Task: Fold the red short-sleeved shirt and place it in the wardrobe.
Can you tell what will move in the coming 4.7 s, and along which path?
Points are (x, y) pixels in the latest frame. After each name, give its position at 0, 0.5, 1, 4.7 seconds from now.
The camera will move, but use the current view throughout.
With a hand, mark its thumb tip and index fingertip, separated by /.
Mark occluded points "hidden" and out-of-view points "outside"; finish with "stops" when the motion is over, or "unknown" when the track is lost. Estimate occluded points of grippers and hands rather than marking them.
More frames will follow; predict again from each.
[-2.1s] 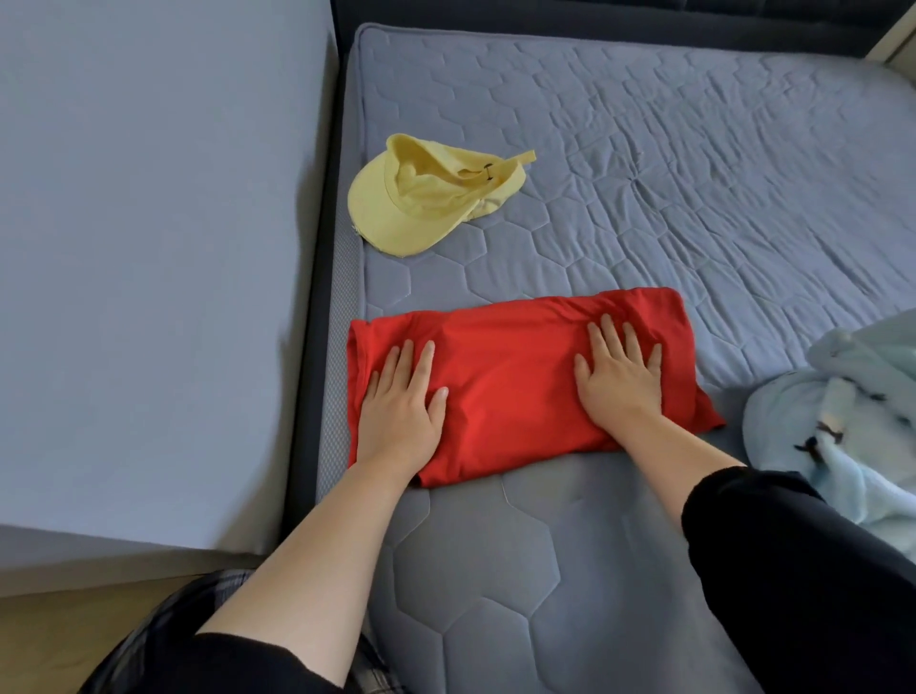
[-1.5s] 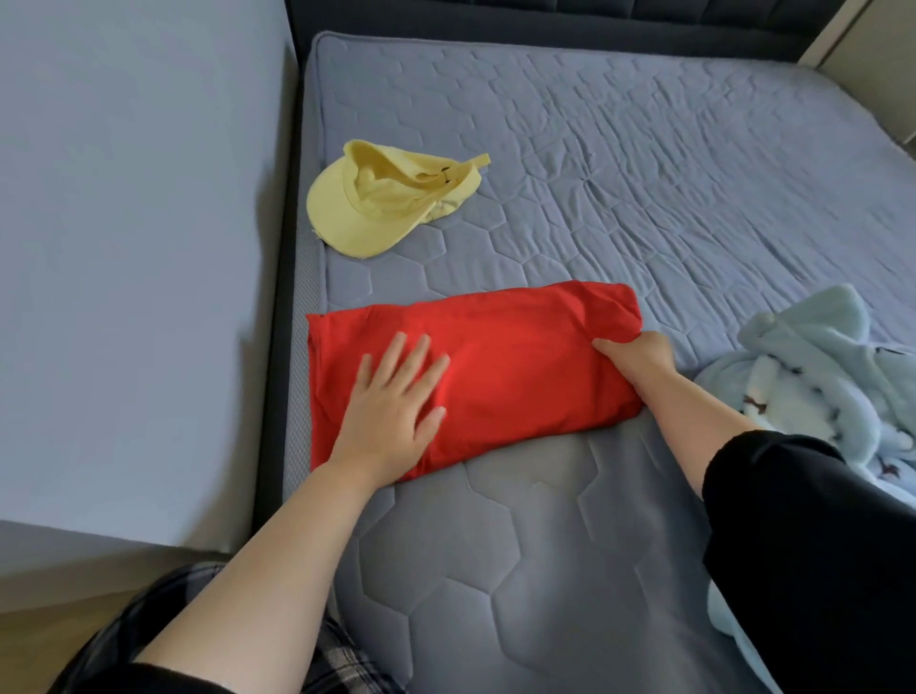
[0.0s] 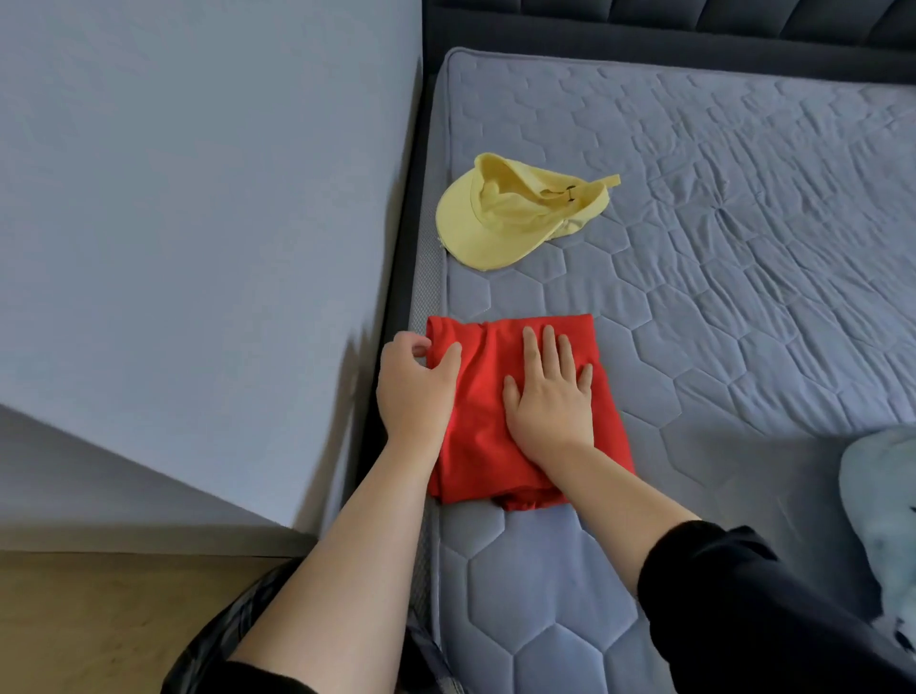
red short-sleeved shirt: (512, 408) (512, 408) (512, 408) outside
left hand: (453, 342)/(432, 344) (426, 316)/(421, 334) (478, 346)/(490, 324) outside
right hand: (509, 376)/(531, 330) (506, 384)/(527, 338) (508, 382)/(526, 336) outside

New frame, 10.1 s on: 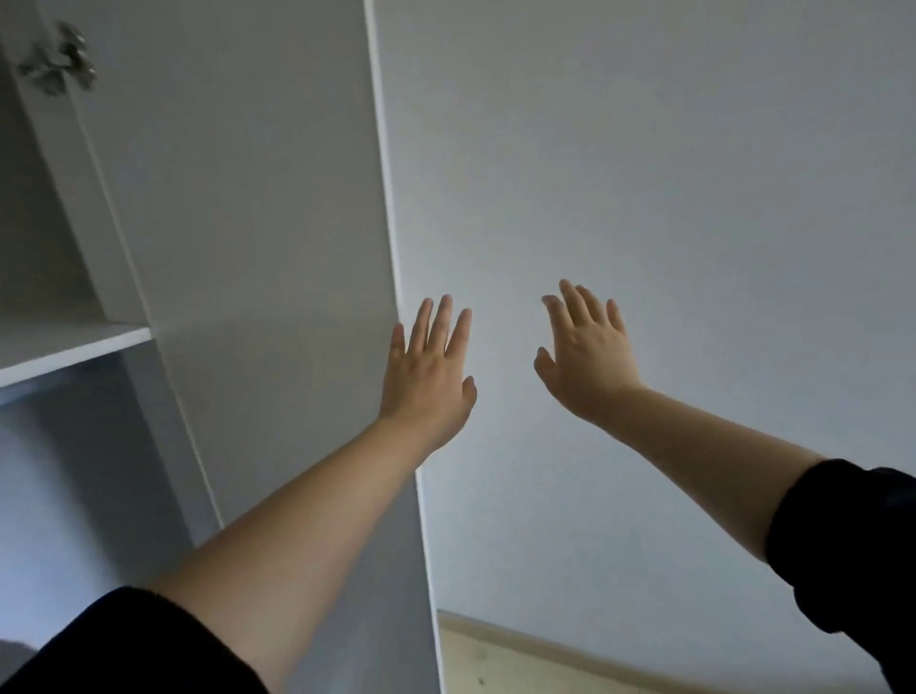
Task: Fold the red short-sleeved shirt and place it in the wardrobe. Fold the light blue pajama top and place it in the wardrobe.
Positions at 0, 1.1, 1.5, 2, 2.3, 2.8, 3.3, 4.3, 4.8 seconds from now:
left hand: (468, 370)/(461, 302) outside outside outside outside outside outside unknown
right hand: (539, 344)/(549, 294) outside outside outside outside outside outside outside outside

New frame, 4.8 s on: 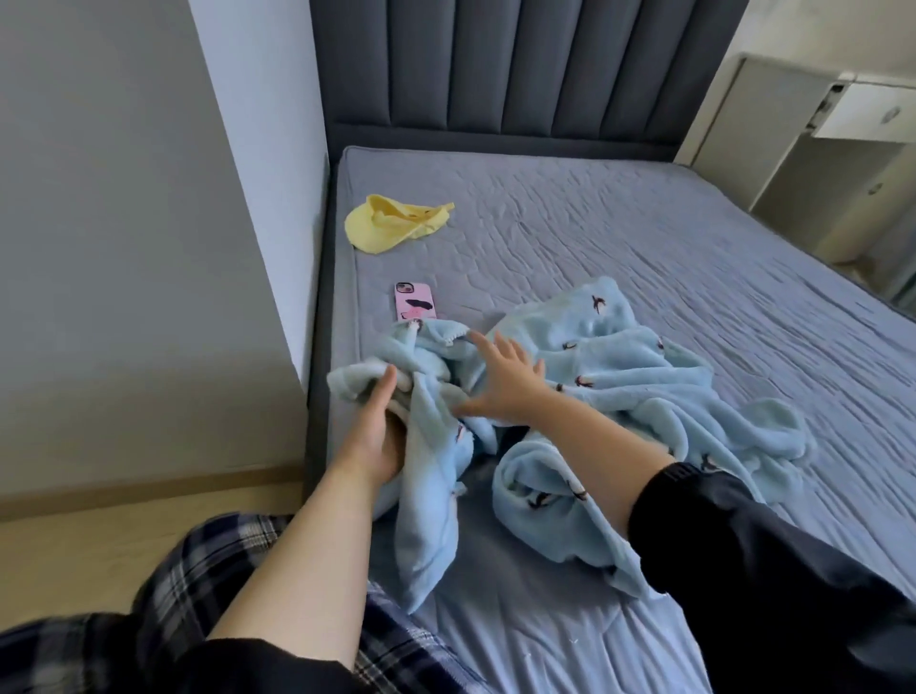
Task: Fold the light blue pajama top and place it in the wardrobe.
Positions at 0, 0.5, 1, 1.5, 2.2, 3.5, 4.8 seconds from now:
light blue fleece pajama top: (551, 401) (515, 391) (485, 405) (502, 397) (516, 380) (497, 412) (506, 423)
left hand: (397, 364)/(435, 373) (441, 388)/(347, 340) (406, 362)/(366, 349) (392, 386)/(343, 348) (416, 429)/(426, 387) (378, 388)/(390, 375) (352, 405)/(353, 385)
right hand: (447, 405)/(468, 328) (521, 323)/(506, 316) (383, 296)/(361, 304) (476, 414)/(506, 367) (578, 462)/(557, 426) (481, 398)/(482, 385) (437, 416)/(431, 423)

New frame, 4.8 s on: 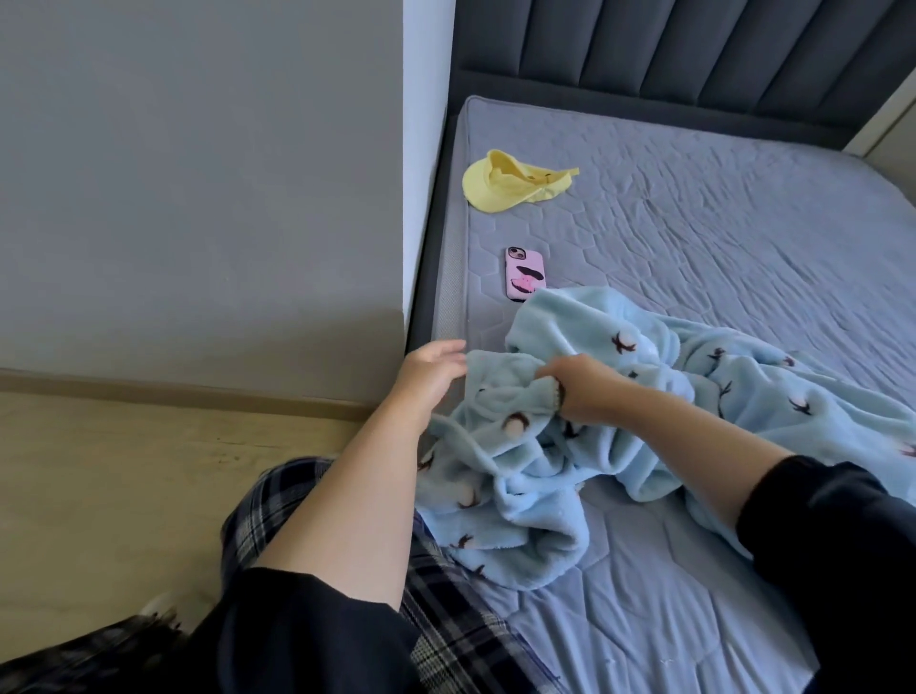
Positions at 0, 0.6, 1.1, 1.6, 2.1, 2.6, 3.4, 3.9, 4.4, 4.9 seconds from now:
light blue fleece pajama top: (608, 415) (631, 413) (628, 424) (535, 368) outside hidden outside outside outside outside
left hand: (468, 365)/(468, 346) (541, 430)/(510, 384) (546, 404)/(534, 365) (441, 210)/(445, 222) unknown
right hand: (553, 395)/(545, 401) (629, 378)/(624, 381) (628, 354)/(583, 358) (518, 245)/(500, 226) unknown

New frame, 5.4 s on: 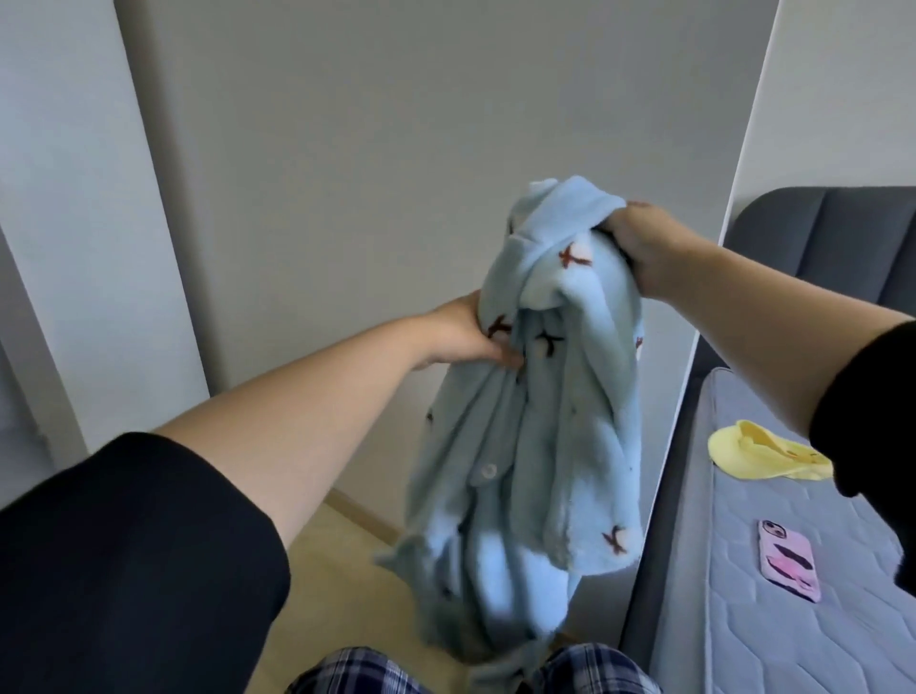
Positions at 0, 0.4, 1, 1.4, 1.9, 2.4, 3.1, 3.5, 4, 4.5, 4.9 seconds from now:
light blue fleece pajama top: (530, 422) (495, 438) (453, 492) (444, 510) (483, 471) (490, 473) (506, 466) (521, 465) (527, 442) (508, 477) (508, 469)
left hand: (525, 358)/(524, 313) (431, 296)/(446, 290) (452, 284)/(466, 307) (399, 403)/(377, 390) (468, 329)/(463, 334) (479, 321)/(493, 332) (411, 365)/(424, 353) (405, 350)/(413, 350) (470, 324)/(465, 319) (437, 305)/(449, 322) (439, 340)/(431, 305)
right hand: (579, 218)/(568, 218) (618, 330)/(624, 321) (529, 499)/(512, 447) (537, 365)/(518, 360) (560, 296)/(555, 268) (525, 390)/(493, 405) (564, 361)/(568, 345) (573, 334)/(558, 353) (581, 292)/(589, 303) (573, 312)/(593, 321) (593, 303)/(608, 303)

